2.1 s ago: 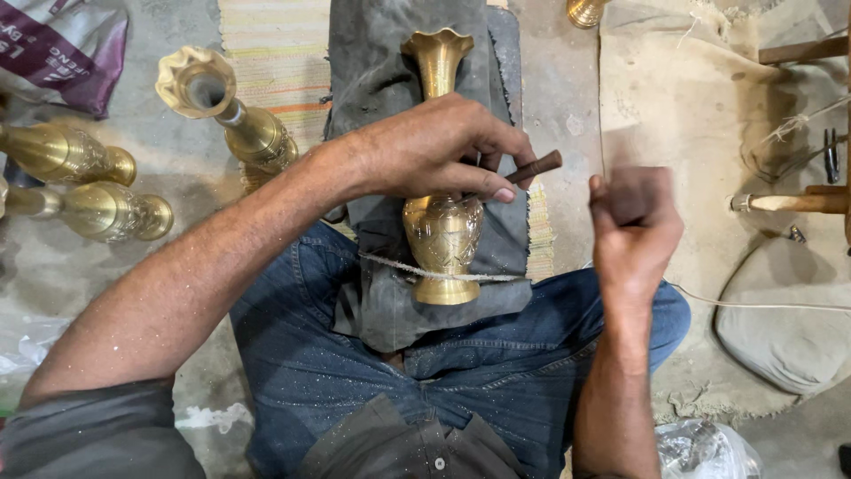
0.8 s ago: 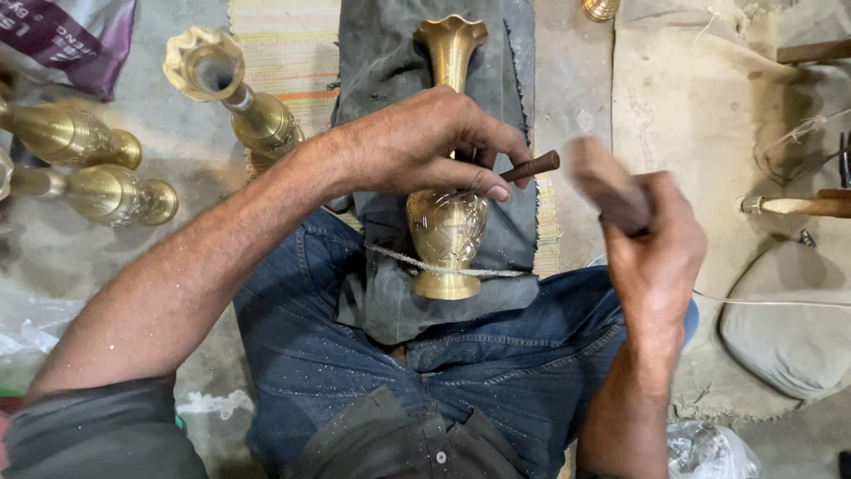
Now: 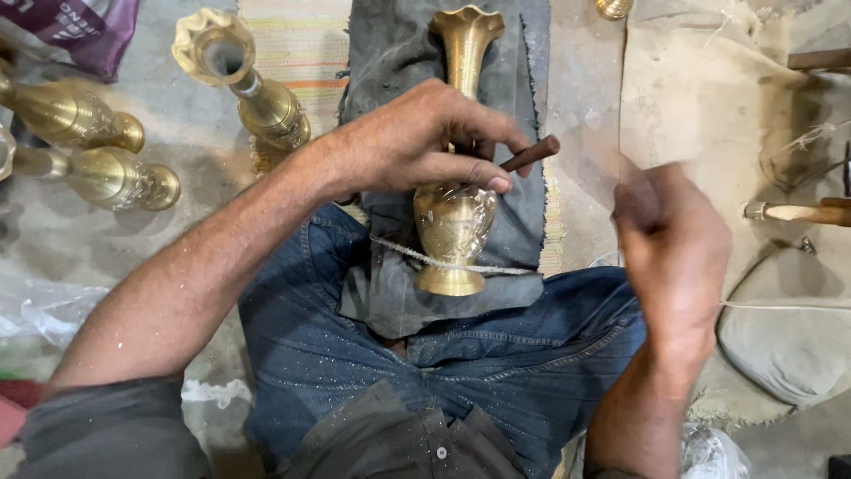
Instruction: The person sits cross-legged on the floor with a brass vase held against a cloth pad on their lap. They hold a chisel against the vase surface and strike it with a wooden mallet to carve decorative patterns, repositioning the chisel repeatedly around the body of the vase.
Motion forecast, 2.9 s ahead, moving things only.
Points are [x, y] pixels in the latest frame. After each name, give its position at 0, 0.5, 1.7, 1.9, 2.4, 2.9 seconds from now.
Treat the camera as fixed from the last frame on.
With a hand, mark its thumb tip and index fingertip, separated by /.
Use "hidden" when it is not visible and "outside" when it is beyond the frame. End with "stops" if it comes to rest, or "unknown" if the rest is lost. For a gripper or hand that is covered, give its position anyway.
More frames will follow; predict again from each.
dark metal chisel: [527, 157] [519, 152] [500, 144] [495, 143] [481, 142] [470, 140]
wooden mallet: [625, 184] [674, 180] [587, 146] [642, 146] [601, 122] [623, 109]
left hand: [504, 193]/[528, 163] [500, 190]/[522, 155] [480, 185]/[501, 148] [477, 185]/[499, 151] [469, 182]/[489, 150] [461, 181]/[475, 143]
right hand: [628, 193]/[645, 193] [627, 172]/[656, 177] [609, 165]/[637, 163] [605, 156]/[623, 159] [596, 144]/[625, 141] [580, 125]/[604, 110]

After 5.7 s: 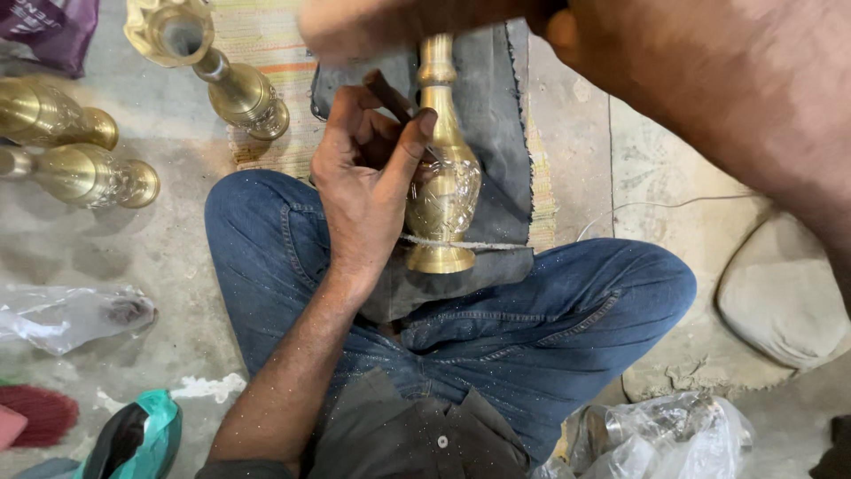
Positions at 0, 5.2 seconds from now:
dark metal chisel: [396, 104] [486, 112]
left hand: [424, 121]/[396, 109] [493, 143]/[495, 112]

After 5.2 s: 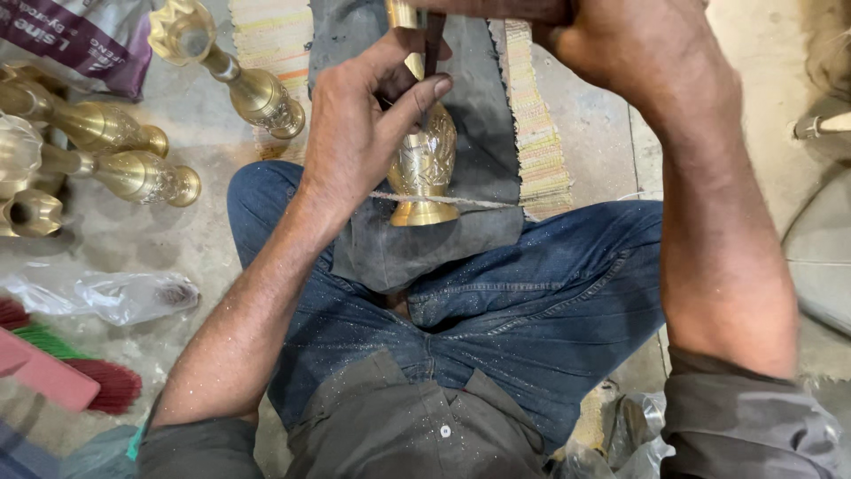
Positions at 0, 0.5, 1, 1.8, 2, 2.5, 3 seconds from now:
dark metal chisel: [431, 51] [433, 56] [434, 62] [432, 79] [425, 82] stops
wooden mallet: hidden hidden [564, 33] [581, 24] [562, 33] [571, 28] [556, 42]
left hand: [443, 81]/[440, 50] [445, 92]/[436, 59] [446, 94]/[440, 56] [446, 112]/[438, 72] [444, 115]/[435, 70] stops

